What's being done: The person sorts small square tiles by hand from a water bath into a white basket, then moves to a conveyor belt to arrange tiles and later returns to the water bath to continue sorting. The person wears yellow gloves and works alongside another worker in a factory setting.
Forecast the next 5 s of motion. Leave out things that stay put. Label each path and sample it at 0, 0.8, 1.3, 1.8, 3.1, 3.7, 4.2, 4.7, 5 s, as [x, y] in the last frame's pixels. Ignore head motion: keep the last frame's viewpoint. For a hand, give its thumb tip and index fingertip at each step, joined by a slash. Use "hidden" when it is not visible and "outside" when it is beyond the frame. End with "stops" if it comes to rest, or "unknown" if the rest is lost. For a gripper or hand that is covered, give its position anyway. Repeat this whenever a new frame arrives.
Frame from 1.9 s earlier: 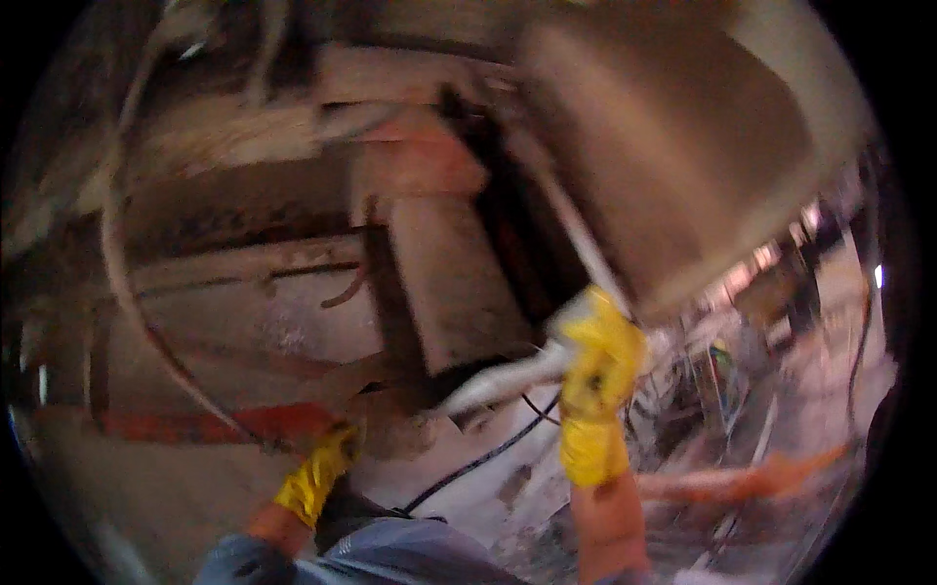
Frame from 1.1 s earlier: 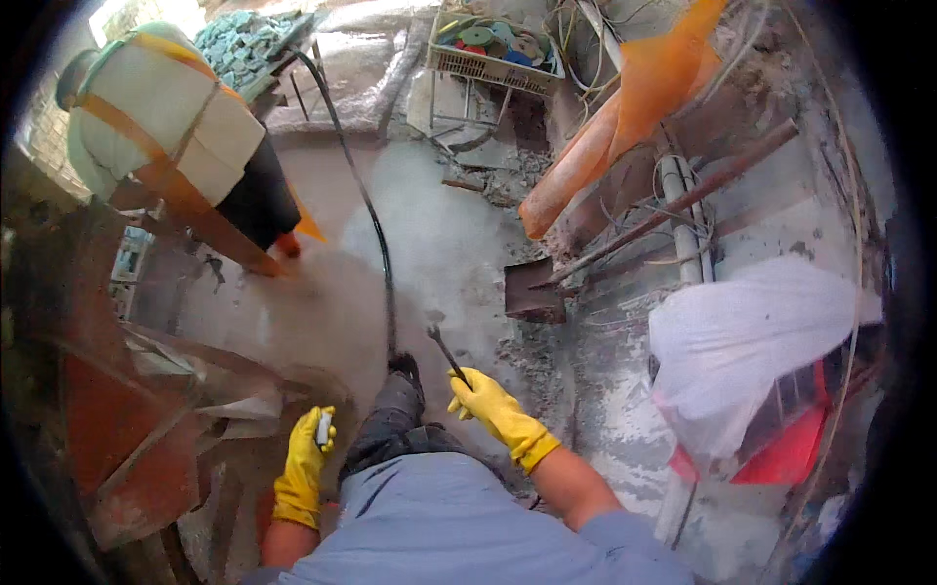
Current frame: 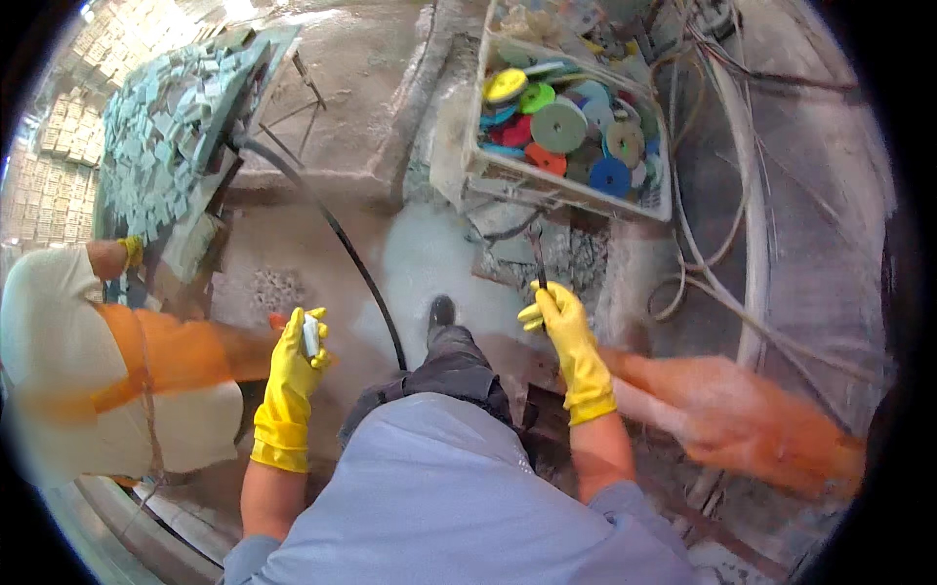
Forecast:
small pale square tile: [310, 336] [295, 73] [281, 9] outside [145, 87] hidden hidden hidden hidden
left hand: [293, 310]/[318, 314] [284, 61]/[308, 63] [264, 10]/[281, 7] outside [144, 82]/[137, 97] [121, 110]/[111, 116] [90, 193]/[87, 204] [95, 269]/[94, 277] [109, 320]/[112, 330]
right hand: [539, 291]/[531, 289] [495, 187]/[505, 197] [486, 68]/[488, 76] outside/[492, 6] outside [169, 68]/[170, 71] [114, 132]/[115, 135] [87, 214]/[87, 221] [81, 246]/[83, 256]

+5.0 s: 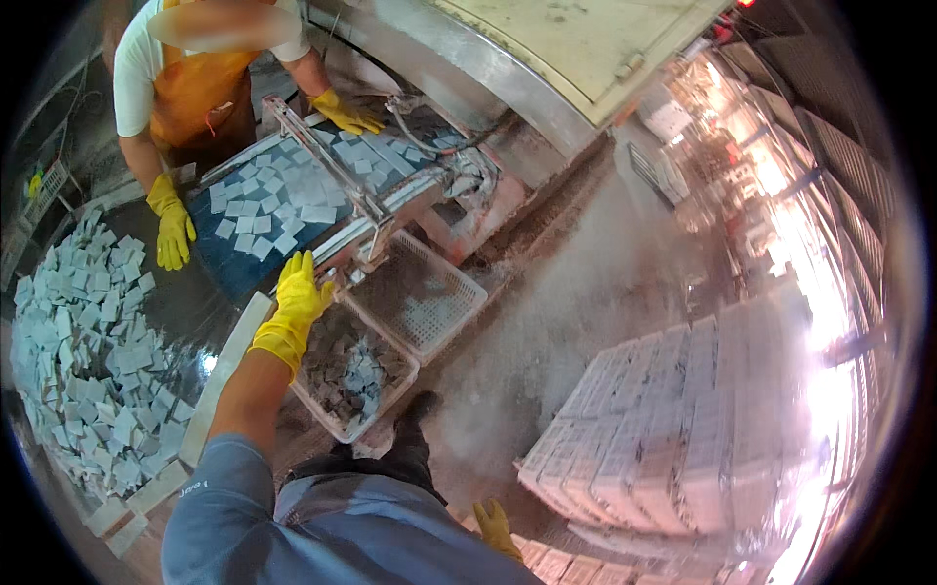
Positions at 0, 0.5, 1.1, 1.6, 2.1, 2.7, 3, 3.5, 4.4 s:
left hand: [328, 283]/[308, 250] [327, 241]/[303, 214] [326, 238]/[303, 217] [326, 237]/[305, 215] [327, 237]/[306, 214] [330, 226]/[320, 198] [355, 217]/[351, 188] [317, 230]/[300, 199] [320, 237]/[290, 219]
right hand: [470, 506]/[486, 496] [435, 236]/[447, 215] [411, 175]/[405, 158] [370, 194]/[375, 177] [400, 168]/[406, 154] [391, 174]/[405, 159] [390, 173]/[402, 160] [391, 177]/[402, 164] [384, 181]/[398, 161]

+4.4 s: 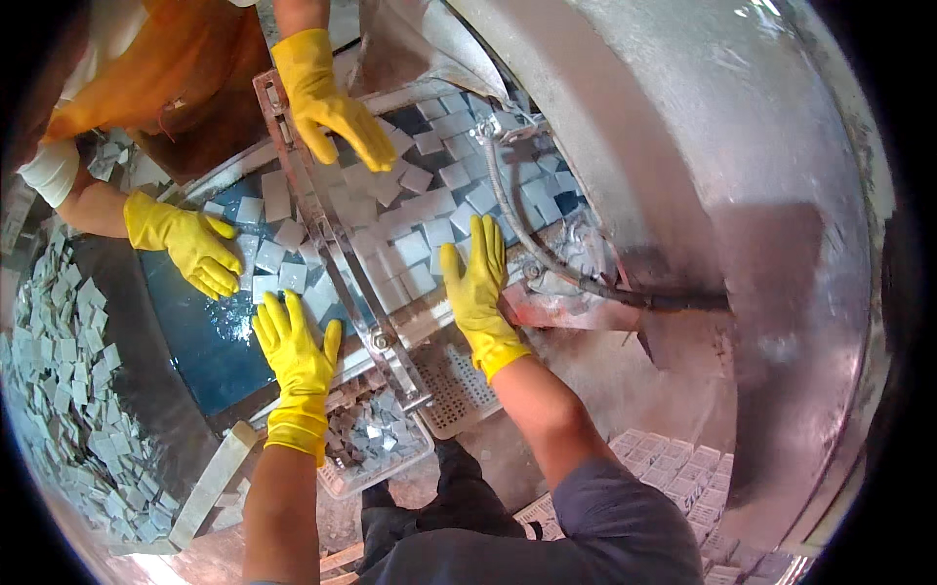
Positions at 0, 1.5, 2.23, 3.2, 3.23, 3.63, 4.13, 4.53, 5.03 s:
left hand: [330, 320]/[287, 288] [334, 327]/[297, 293] [364, 307]/[364, 264] [351, 324]/[331, 295] [356, 325]/[337, 294] [348, 311]/[336, 304] [368, 287]/[350, 245] [363, 302]/[375, 276] [382, 282]/[376, 243]
right hand: [447, 241]/[476, 213] [423, 173]/[445, 141] [462, 269]/[479, 241] stops

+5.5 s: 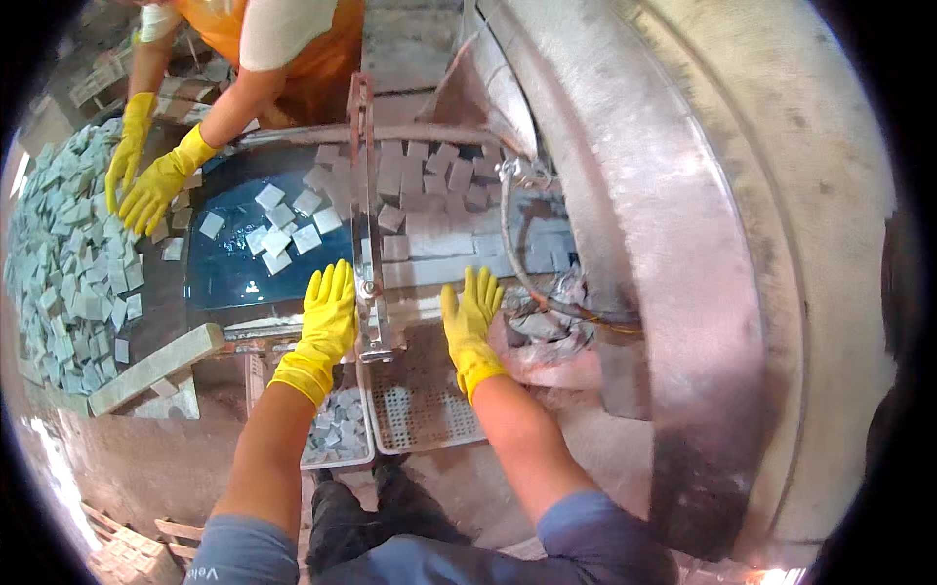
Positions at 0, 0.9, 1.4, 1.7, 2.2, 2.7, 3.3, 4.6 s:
left hand: [350, 305]/[349, 268] [368, 413]/[362, 378] [703, 368]/[719, 346] [708, 344]/[701, 329] [706, 340]/[698, 329] [703, 317]/[689, 311] [695, 312]/[680, 307] [675, 309]/[662, 304]
right hand: [450, 287]/[475, 265] outside/[422, 584] [591, 545]/[590, 544] [598, 521]/[594, 521] [743, 347]/[744, 336] [741, 288]/[740, 280] [732, 292]/[731, 283] [731, 289]/[729, 290]

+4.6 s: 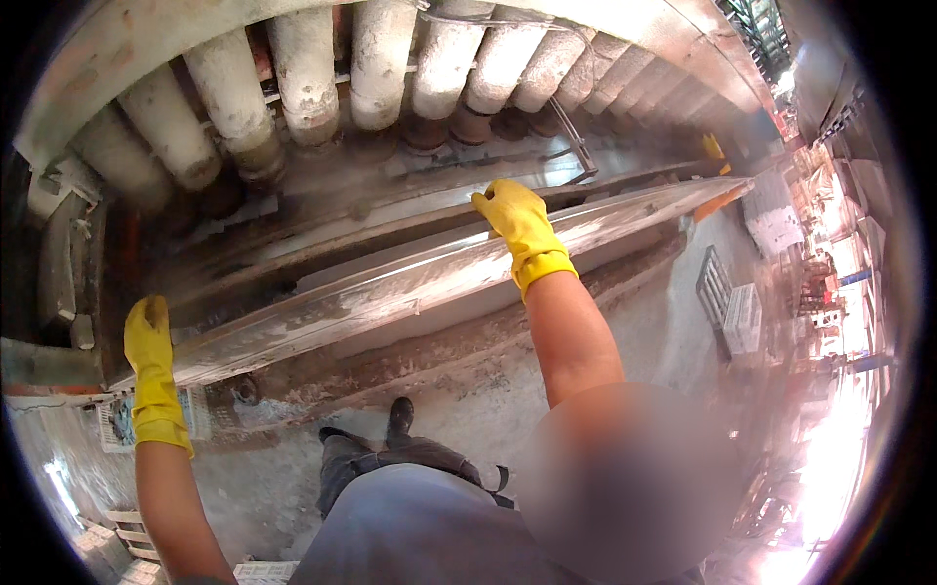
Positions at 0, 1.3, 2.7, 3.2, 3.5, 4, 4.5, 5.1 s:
left hand: [158, 298]/[148, 297] [159, 300]/[151, 299] [487, 162]/[478, 157] [517, 182]/[512, 156] [520, 186]/[517, 170] [439, 231]/[421, 206] [258, 265]/[232, 267] [255, 262]/[229, 272]
right hand: [477, 196]/[492, 198] [473, 184]/[482, 192] [607, 185]/[611, 192] [605, 187]/[609, 194] [606, 185]/[610, 196] [608, 177]/[612, 194] [606, 173]/[611, 186] [604, 160]/[606, 169]

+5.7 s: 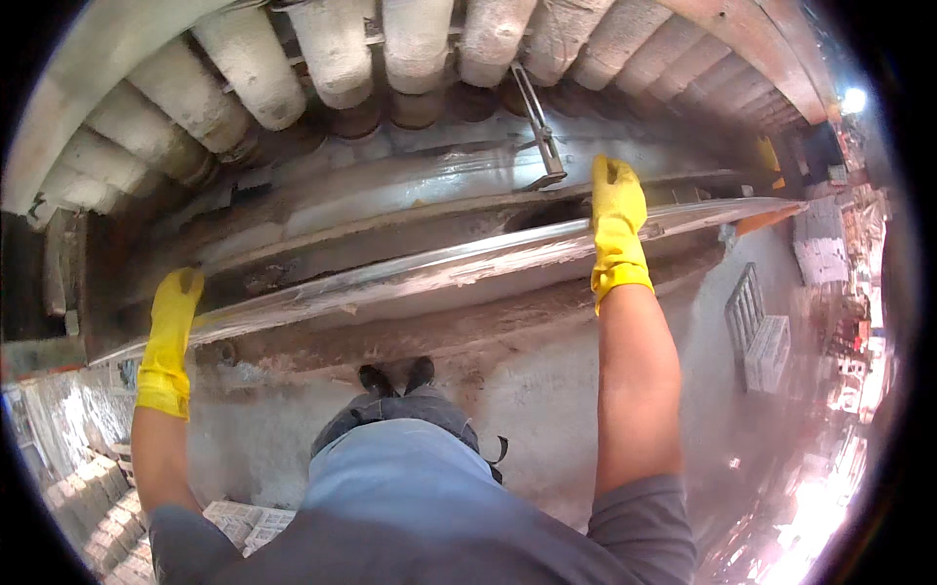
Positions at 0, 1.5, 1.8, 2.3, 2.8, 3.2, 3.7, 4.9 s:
left hand: [197, 275]/[187, 269] [467, 126]/[466, 125] [476, 144]/[475, 142] [476, 167]/[478, 133] [472, 185]/[476, 146] [440, 192]/[439, 167] [218, 274]/[216, 294] [193, 269]/[193, 275]
right hand: [598, 155]/[606, 162] [603, 170]/[611, 171] [606, 171]/[614, 172] [604, 169]/[612, 170] [598, 163]/[605, 167] [601, 159]/[607, 162] [598, 154]/[606, 154] [414, 168]/[434, 154]

